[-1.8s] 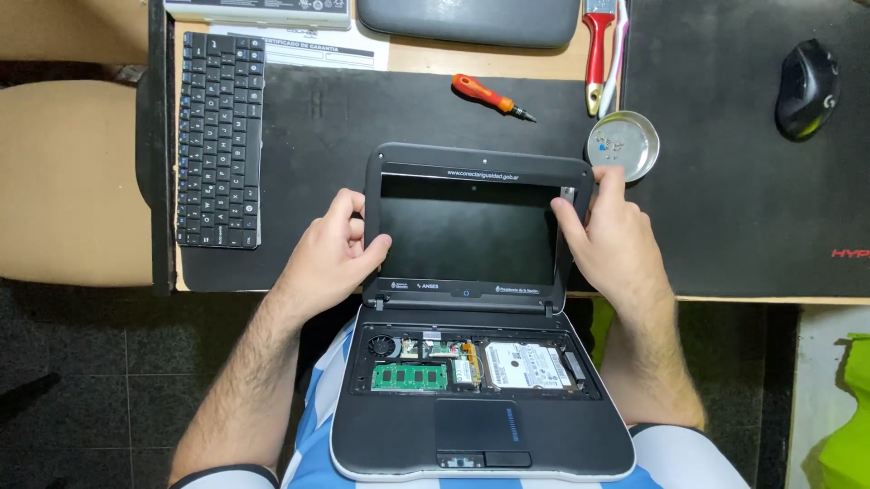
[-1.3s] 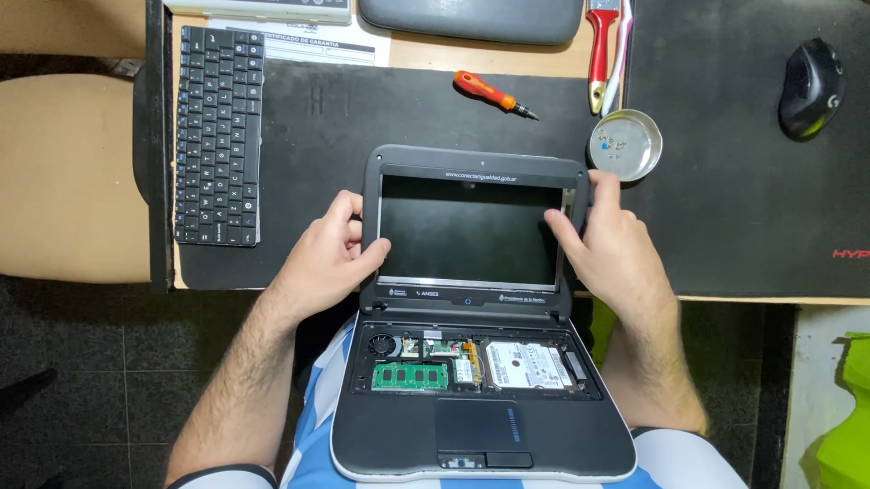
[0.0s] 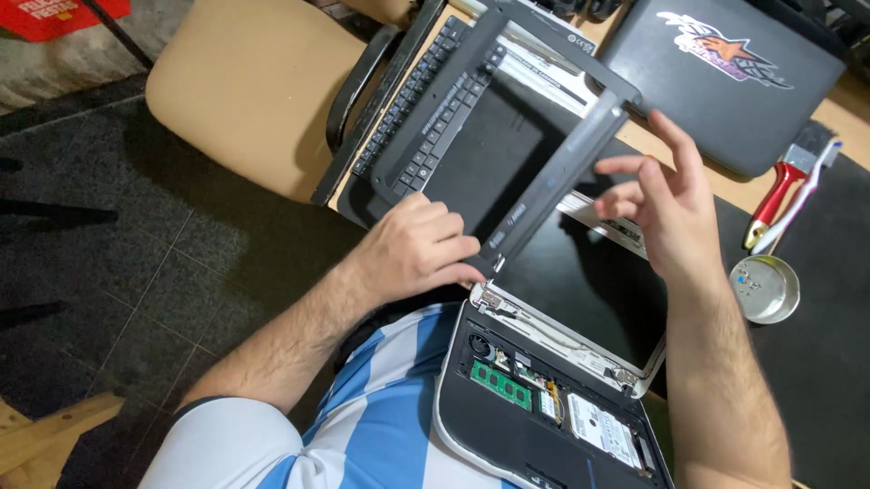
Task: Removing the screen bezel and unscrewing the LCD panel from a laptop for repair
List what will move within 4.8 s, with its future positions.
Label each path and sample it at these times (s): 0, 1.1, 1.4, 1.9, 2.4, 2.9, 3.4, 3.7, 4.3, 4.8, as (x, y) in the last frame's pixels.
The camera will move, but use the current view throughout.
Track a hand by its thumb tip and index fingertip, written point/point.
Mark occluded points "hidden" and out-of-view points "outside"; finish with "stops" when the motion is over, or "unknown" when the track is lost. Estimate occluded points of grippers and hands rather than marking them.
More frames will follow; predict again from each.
black plastic screen bezel: (500, 139) (456, 121) (456, 123) (459, 121) (456, 119) (461, 124) (461, 124) (460, 124) (448, 120) (450, 118)
left hand: (485, 281)/(470, 251) (464, 234)/(444, 206) (442, 236)/(437, 178) (435, 211)/(434, 160) (450, 184)/(445, 125) (462, 183)/(458, 119) (454, 168)/(457, 107) (451, 154)/(440, 91) (393, 104)/(387, 71) (465, 130)/(468, 89)
right hand: (645, 162)/(652, 115) (603, 208)/(599, 201) (601, 209)/(596, 202) (601, 209)/(596, 203) (599, 211)/(595, 205) (596, 214)/(594, 210) stops

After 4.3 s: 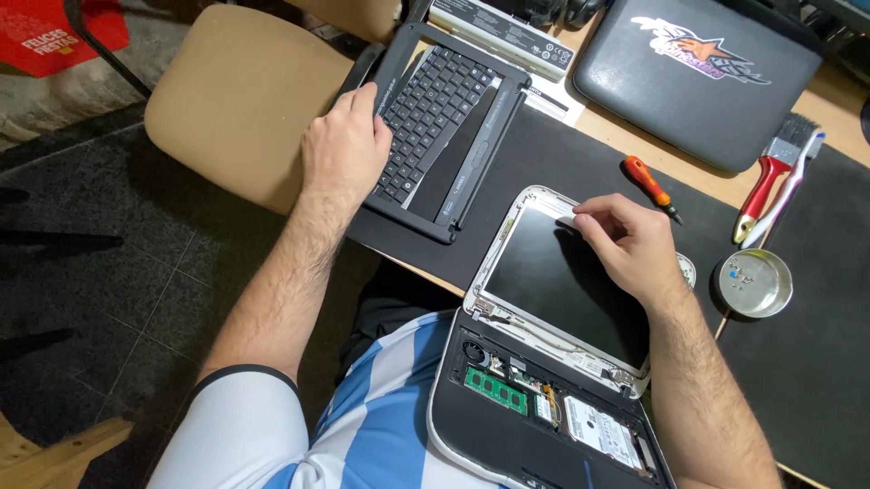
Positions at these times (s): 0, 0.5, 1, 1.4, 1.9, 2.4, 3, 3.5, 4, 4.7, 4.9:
orange-red screwdriver: (651, 186) (651, 186) (651, 186) (651, 186) (651, 186) (805, 208) (765, 284) (763, 285) (761, 286) (743, 293) (745, 292)
left hand: (379, 119)/(372, 88) (450, 141)/(451, 101) (451, 129)/(440, 81) (444, 132)/(431, 83) (519, 220)/(526, 190) (541, 268)/(556, 258) (560, 285)/(569, 241) stops
right hand: (580, 219)/(578, 216) (580, 218)/(578, 216) (581, 218)/(578, 217) (578, 218)/(577, 217) (630, 193)/(629, 181) (761, 208)/(794, 192) (725, 274)/(800, 271) (726, 274)/(792, 272) (722, 272)/(779, 275) (750, 285)/(756, 279) (774, 287)/(754, 266)

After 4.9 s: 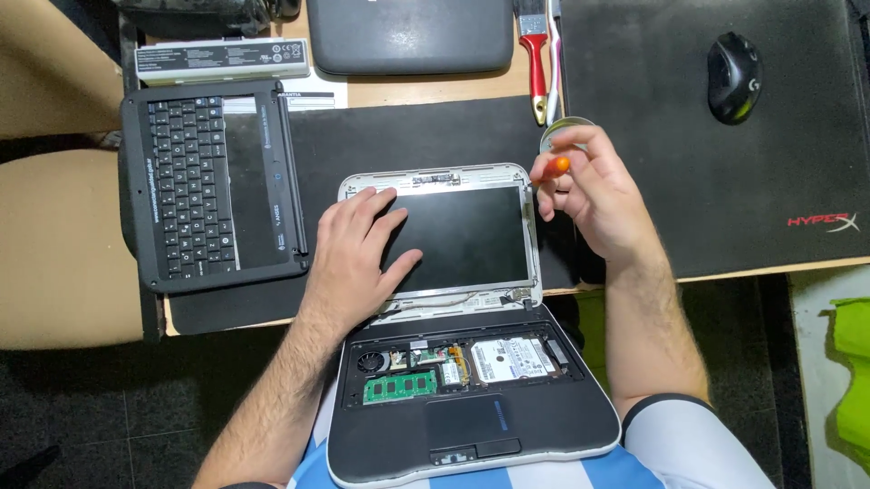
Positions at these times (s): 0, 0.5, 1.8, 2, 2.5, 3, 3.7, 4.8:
orange-red screwdriver: (551, 170) (542, 178) (567, 156) (603, 139) (641, 121) (564, 127) (316, 165) (305, 191)
left hand: (419, 250)/(404, 214) (417, 251)/(405, 215) (417, 250)/(404, 214) (416, 249)/(404, 215) (407, 243)/(400, 224) (345, 238)/(350, 226) (343, 241)/(343, 233) (354, 237)/(349, 231)
right hand: (573, 150)/(555, 140) (558, 163)/(558, 159) (588, 148)/(577, 132) (634, 128)/(621, 111) (621, 121)/(619, 117) (544, 136)/(547, 138) (332, 182)/(323, 126) (326, 192)/(313, 164)

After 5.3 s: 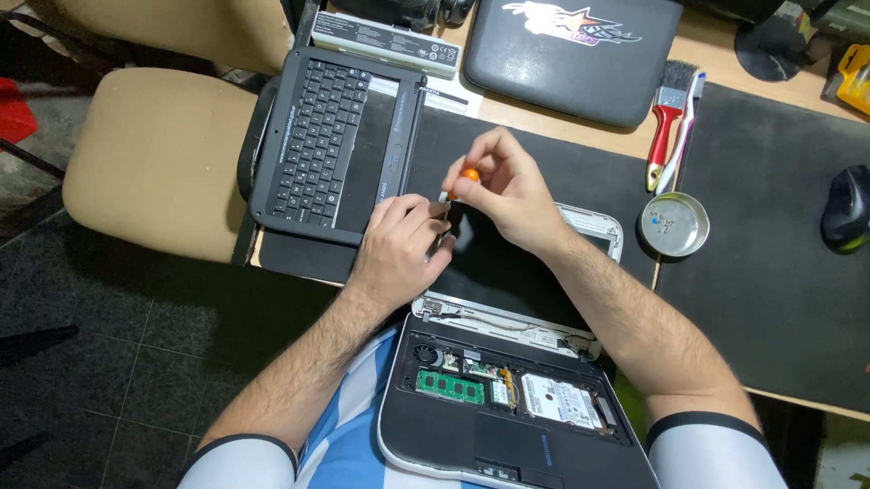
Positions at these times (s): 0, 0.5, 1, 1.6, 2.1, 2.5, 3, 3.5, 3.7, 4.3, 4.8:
orange-red screwdriver: (461, 183) (455, 185) (456, 177) (453, 183) (461, 179) (461, 180) (457, 181) (455, 179) (459, 178) (584, 182) (789, 216)
left hand: (452, 235)/(446, 227) (453, 234)/(446, 227) (453, 233)/(445, 227) (453, 234)/(446, 226) (453, 235)/(446, 227) (452, 235)/(447, 226) (451, 233)/(446, 227) (453, 234)/(446, 226) (452, 234)/(445, 229) (452, 237)/(449, 229) (418, 225)/(427, 193)
right hand: (454, 182)/(464, 159) (460, 163)/(451, 164) (474, 156)/(444, 157) (466, 164)/(448, 168) (481, 158)/(456, 163) (480, 161)/(454, 163) (467, 165)/(456, 164) (468, 168)/(452, 153) (471, 166)/(455, 152) (606, 176)/(595, 159) (786, 207)/(782, 206)

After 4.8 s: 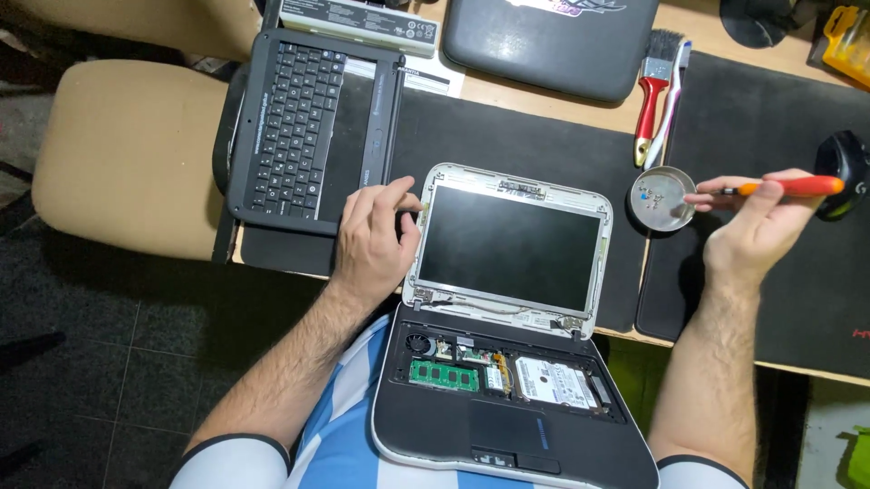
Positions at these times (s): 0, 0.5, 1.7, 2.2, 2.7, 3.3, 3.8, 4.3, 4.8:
orange-red screwdriver: (778, 187) (771, 201) (647, 298) (631, 312) (629, 319) (640, 311) (635, 307) (653, 300) (652, 296)
left hand: (402, 215)/(409, 182) (423, 213)/(433, 193) (439, 242)/(445, 236) stops
right hand: (775, 179)/(770, 177) (766, 192)/(757, 190) (629, 300)/(682, 282) (627, 317)/(655, 310) (648, 329)/(642, 310) (679, 311)/(655, 294) (656, 309)/(646, 296) (688, 300)/(662, 284) (684, 293)/(661, 278)

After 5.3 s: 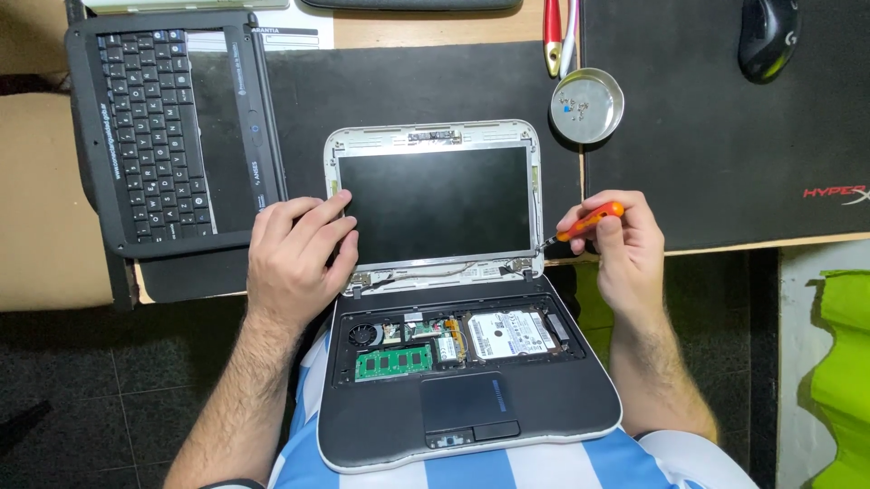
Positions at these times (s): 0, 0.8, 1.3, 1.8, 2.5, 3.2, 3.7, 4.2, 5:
orange-red screwdriver: (585, 224) (663, 130) (681, 116) (586, 127) (343, 243) (325, 263) (309, 282) (321, 273) (327, 286)
left hand: (353, 225)/(353, 221) (347, 226)/(347, 223) (323, 231)/(334, 221) (325, 245)/(336, 226) (340, 282)/(330, 230) (352, 271)/(340, 229) (352, 273)/(332, 242) (345, 281)/(332, 245) (350, 280)/(335, 240)
right hand: (614, 213)/(591, 203) (642, 118)/(643, 118) (663, 105)/(665, 106) (554, 130)/(561, 129) (350, 256)/(324, 228) (321, 299)/(282, 292) (308, 279)/(288, 291) (311, 301)/(307, 261) (315, 305)/(312, 280)

